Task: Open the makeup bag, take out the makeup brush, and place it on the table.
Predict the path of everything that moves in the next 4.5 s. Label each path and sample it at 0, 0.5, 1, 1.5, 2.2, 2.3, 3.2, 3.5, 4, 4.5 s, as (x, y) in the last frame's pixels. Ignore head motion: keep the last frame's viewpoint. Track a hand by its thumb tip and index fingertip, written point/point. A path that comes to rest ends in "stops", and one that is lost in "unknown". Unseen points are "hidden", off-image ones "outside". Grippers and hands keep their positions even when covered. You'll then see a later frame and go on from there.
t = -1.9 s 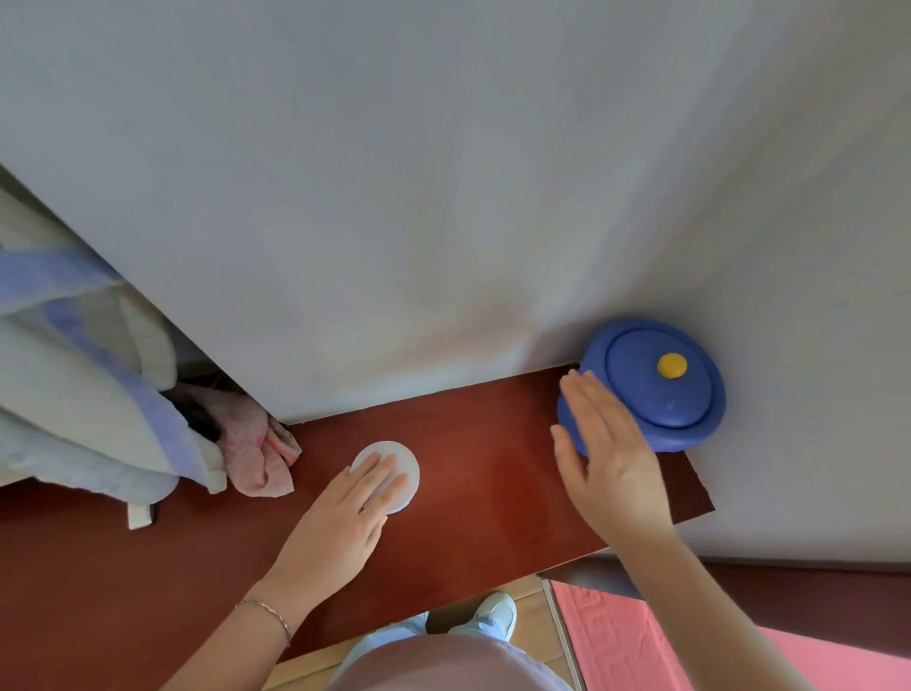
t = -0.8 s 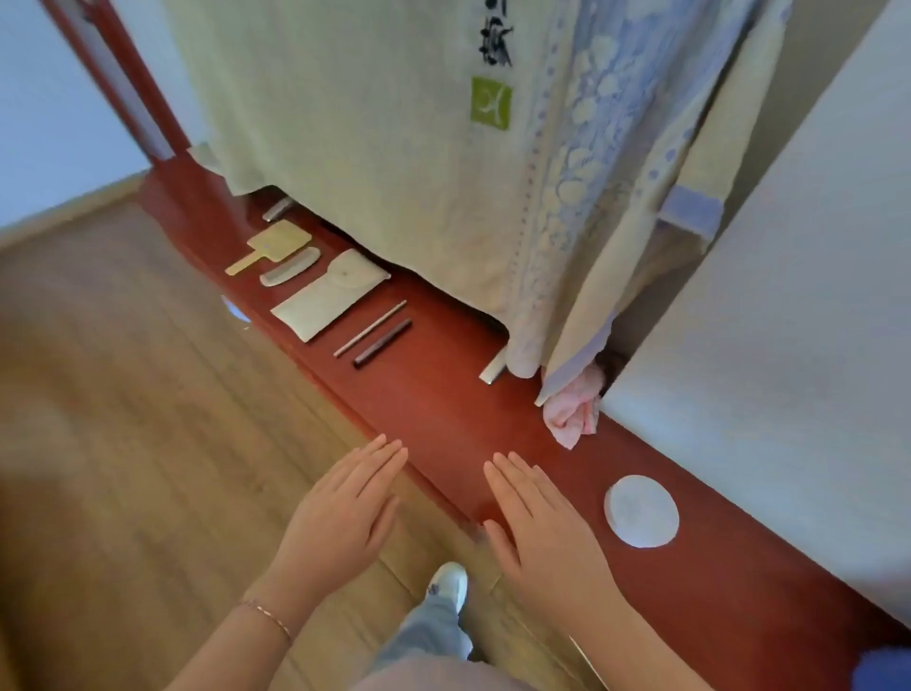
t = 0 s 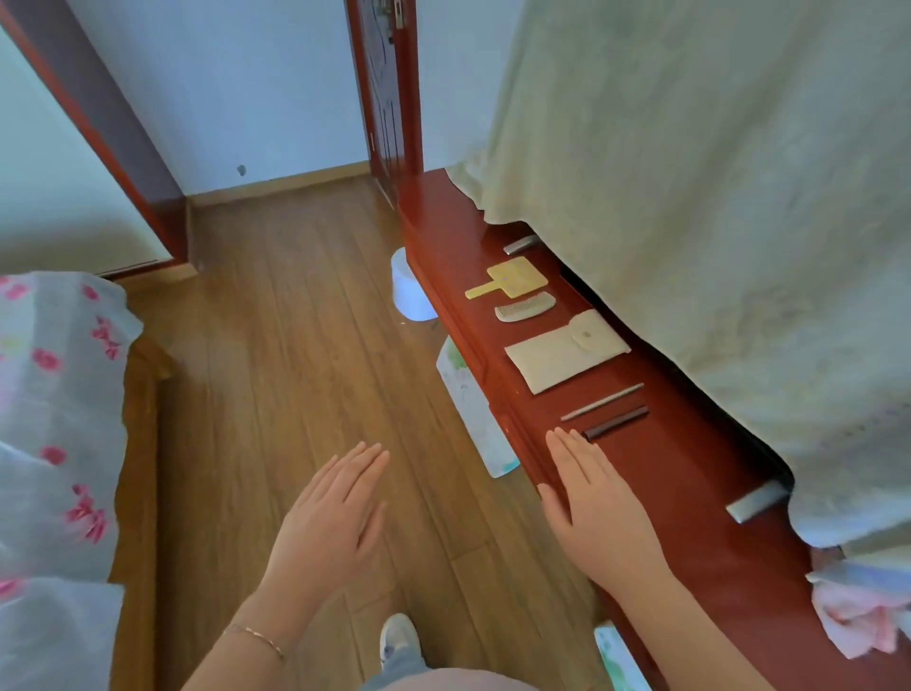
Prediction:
cream makeup bag: (567, 352) (567, 352) (567, 352) (567, 352) (561, 350) (553, 349) (524, 324) (521, 316) (515, 304) (500, 294)
left hand: (384, 492)/(381, 469) (356, 365)/(364, 358) (442, 306)/(456, 297) (524, 324)/(544, 325) (541, 348)/(565, 337) (552, 344)/(573, 324) (546, 323)/(584, 301) (559, 308)/(590, 284) (550, 298)/(585, 272) (527, 278)/(552, 253)
right hand: (544, 485)/(551, 444) (512, 392)/(525, 352) (553, 330)/(572, 321) (578, 343)/(609, 326) (592, 347)/(596, 335) (609, 328)/(608, 330) (638, 306)/(634, 305) (581, 294)/(604, 298) (569, 297)/(578, 289) (683, 296)/(682, 297)

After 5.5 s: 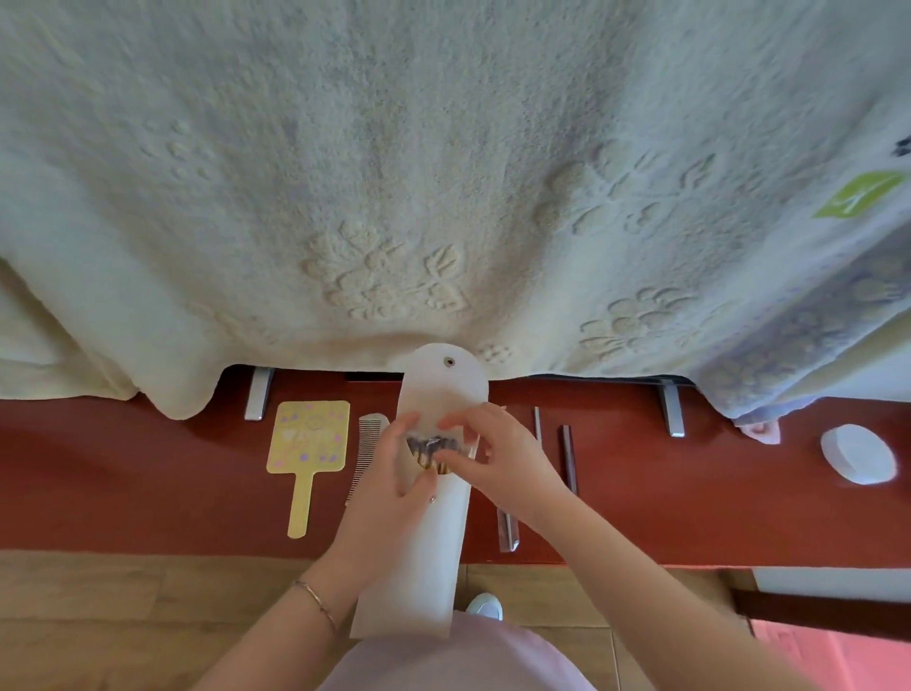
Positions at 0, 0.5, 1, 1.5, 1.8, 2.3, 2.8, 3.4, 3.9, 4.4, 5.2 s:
cream makeup bag: (424, 527) (417, 543) (359, 549) (390, 539) (415, 532) (412, 532) (416, 517) (440, 484) (436, 487) (441, 470) (451, 434)
slimmer makeup brush in clear sleeve: hidden (462, 444) (473, 471) (473, 478) (489, 487) stops
thin pale pink makeup pencil: (538, 430) (538, 430) (538, 430) (538, 430) (538, 430) (538, 430) (538, 430) (538, 430) (538, 430) (538, 430) (548, 447)
left hand: (436, 462)/(426, 410) (430, 483)/(428, 423) (370, 488)/(356, 435) (399, 479)/(387, 421) (406, 475)/(396, 410) (386, 422)/(398, 404) (439, 456)/(389, 391) (444, 446)/(440, 428) (440, 443)/(436, 425) (434, 434)/(389, 387) (498, 461)/(513, 437)
right hand: (436, 452)/(439, 431) (473, 398)/(479, 402) (487, 396)/(488, 400) (466, 393)/(468, 381) (445, 398)/(440, 390) (443, 465)/(421, 455) (459, 465)/(427, 448) (443, 442)/(449, 428) (446, 443)/(448, 425) (457, 447)/(451, 415) (548, 457)/(554, 460)

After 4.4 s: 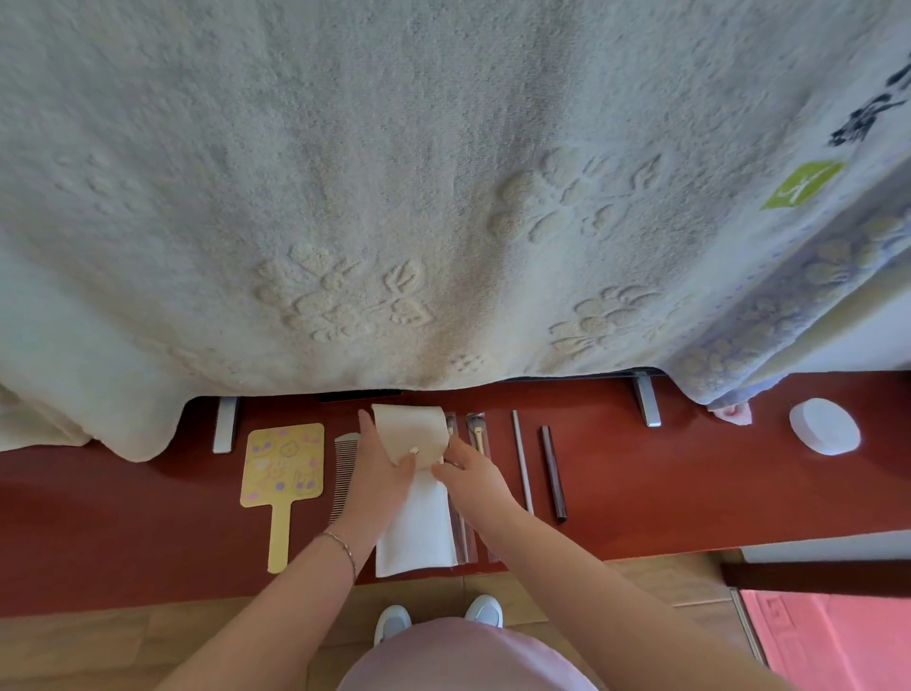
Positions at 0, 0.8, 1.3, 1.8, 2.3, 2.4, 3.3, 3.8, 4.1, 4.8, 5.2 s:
cream makeup bag: (417, 493) (423, 458) stops
thin pale pink makeup pencil: (522, 463) (534, 450) (520, 485) (524, 504) (542, 496) (539, 488) (540, 526) hidden hidden hidden (518, 476)
dark makeup pen: (552, 473) (552, 473) (552, 473) (552, 473) (552, 473) (552, 473) (552, 473) (552, 473) (552, 473) (552, 473) (603, 453)
small silvery pencil cap: hidden hidden (474, 419) (475, 425) (444, 430) (453, 435) hidden hidden hidden (500, 422) (500, 422)
left hand: (413, 449)/(363, 405) (479, 471)/(493, 445) (479, 424)/(492, 429) (477, 418)/(488, 424) (442, 415)/(451, 423) (452, 423)/(462, 425) (494, 406)/(495, 401) (493, 408)/(490, 406) (494, 406)/(493, 401) (463, 418)/(470, 410) (478, 427)/(486, 418)
right hand: (436, 461)/(428, 429) (529, 461)/(536, 463) (493, 483)/(498, 495) (477, 462)/(484, 500) (511, 463)/(518, 494) (508, 457)/(530, 482) (514, 457)/(524, 402) (508, 470)/(518, 415) (506, 476)/(522, 421) (510, 460)/(516, 409) (546, 444)/(562, 449)

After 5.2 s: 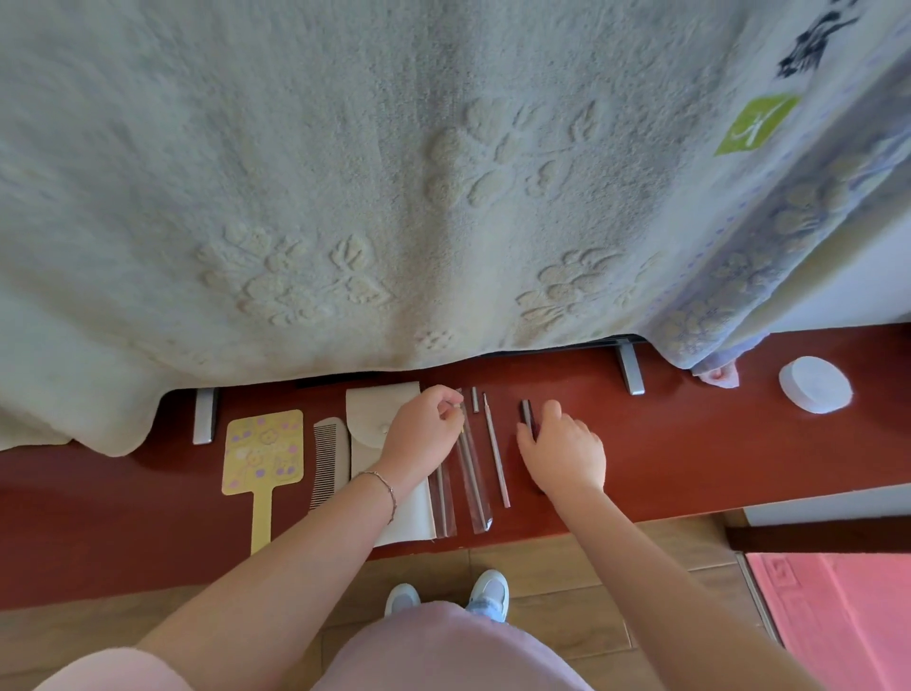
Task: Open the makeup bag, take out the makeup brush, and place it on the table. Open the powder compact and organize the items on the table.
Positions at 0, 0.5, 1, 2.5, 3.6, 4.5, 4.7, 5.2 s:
dark makeup pen: (527, 416) (523, 442) (500, 447) (537, 467) (526, 440) (533, 450) stops
dark pen cap: hidden hidden (481, 406) (459, 406) (501, 399) hidden hidden (493, 399)
left hand: (453, 404)/(462, 395) (483, 407)/(492, 416) (480, 382)/(496, 393) (461, 379)/(467, 381) (509, 378)/(499, 379) (503, 394)/(506, 392) (526, 407)/(530, 403) (704, 500)/(703, 496)
right hand: (525, 417)/(542, 422) (518, 431)/(520, 442) (494, 423)/(482, 453) (529, 452)/(524, 462) (520, 441)/(537, 440) (559, 448)/(566, 432) (602, 461)/(612, 440) (804, 628)/(812, 604)

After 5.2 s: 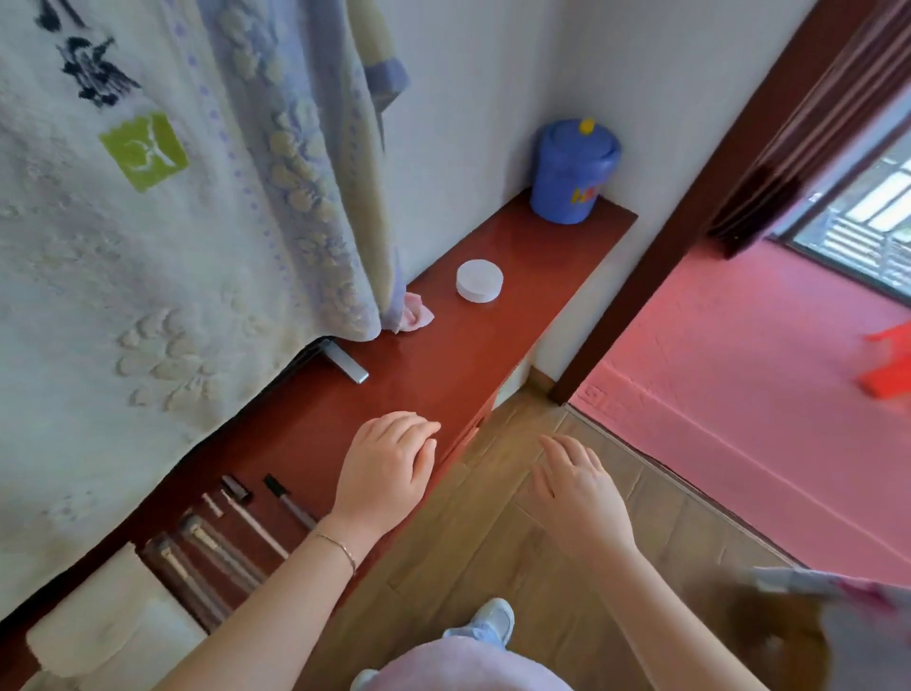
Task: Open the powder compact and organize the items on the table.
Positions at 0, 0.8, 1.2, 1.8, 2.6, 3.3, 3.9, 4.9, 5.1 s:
white round powder compact: (480, 281) (480, 281) (480, 281) (472, 284) (468, 288) (446, 322) (426, 402) (353, 436) (344, 439)
left hand: (427, 438)/(435, 431) (500, 325)/(496, 328) (455, 287)/(461, 281) (457, 302)/(462, 306) (433, 279)/(467, 272) (430, 344)/(422, 318) (404, 409)/(378, 415) (381, 463)/(317, 453) (337, 482)/(319, 470)
right hand: (539, 467)/(540, 443) (575, 336)/(571, 313) (517, 283)/(509, 258) (472, 286)/(449, 257) (485, 278)/(461, 243) (480, 293)/(443, 255) (449, 359)/(402, 334) (365, 390)/(327, 362) (376, 398)/(347, 383)

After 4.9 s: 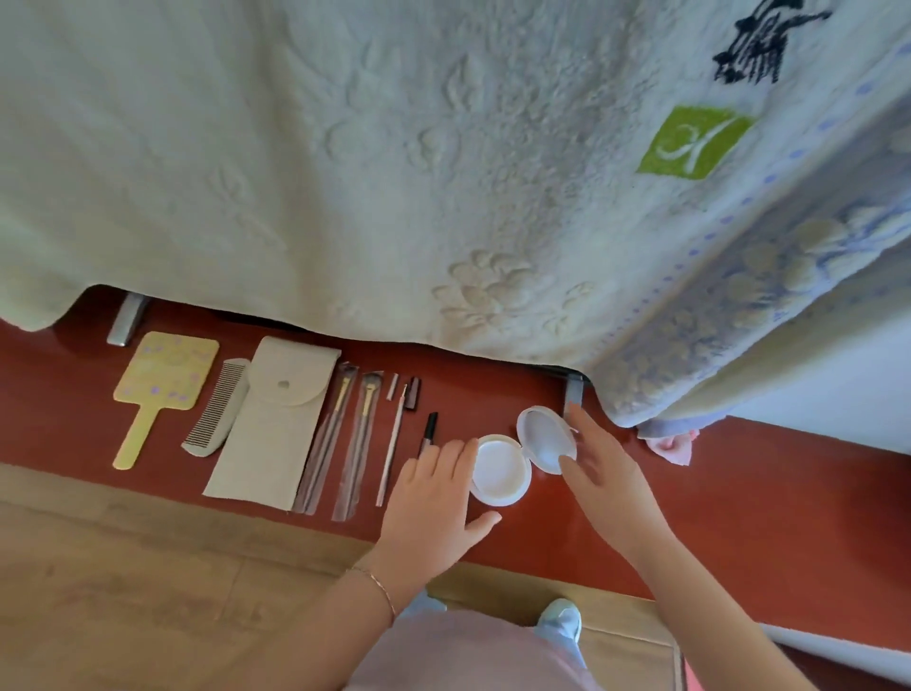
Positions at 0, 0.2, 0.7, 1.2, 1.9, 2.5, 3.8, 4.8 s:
thin pale pink makeup pencil: (391, 446) (391, 446) (391, 446) (391, 446) (391, 446) (391, 446) (394, 430) (428, 437)
dark makeup pen: (428, 432) (428, 432) (428, 432) (428, 432) (428, 432) (431, 449) (457, 435) (457, 435)
small silvery pencil cap: (391, 386) (391, 386) (391, 386) (391, 386) hidden hidden (392, 390) (424, 398)
dark pen cap: (413, 393) (413, 393) (413, 393) (413, 393) (415, 392) (433, 393) (471, 393) (471, 393)
left hand: (501, 517)/(475, 445) (461, 491)/(462, 460) (397, 538)/(407, 505) (402, 512)/(410, 469) (418, 403)/(430, 358) (433, 396)/(442, 380) (383, 381)/(401, 373) (402, 391)/(419, 395)
right hand: (561, 457)/(563, 399) (563, 482)/(558, 441) (481, 535)/(479, 498) (467, 498)/(545, 475) (473, 491)/(547, 485) (420, 477)/(438, 484) (378, 463)/(402, 468) (420, 468)/(428, 478)

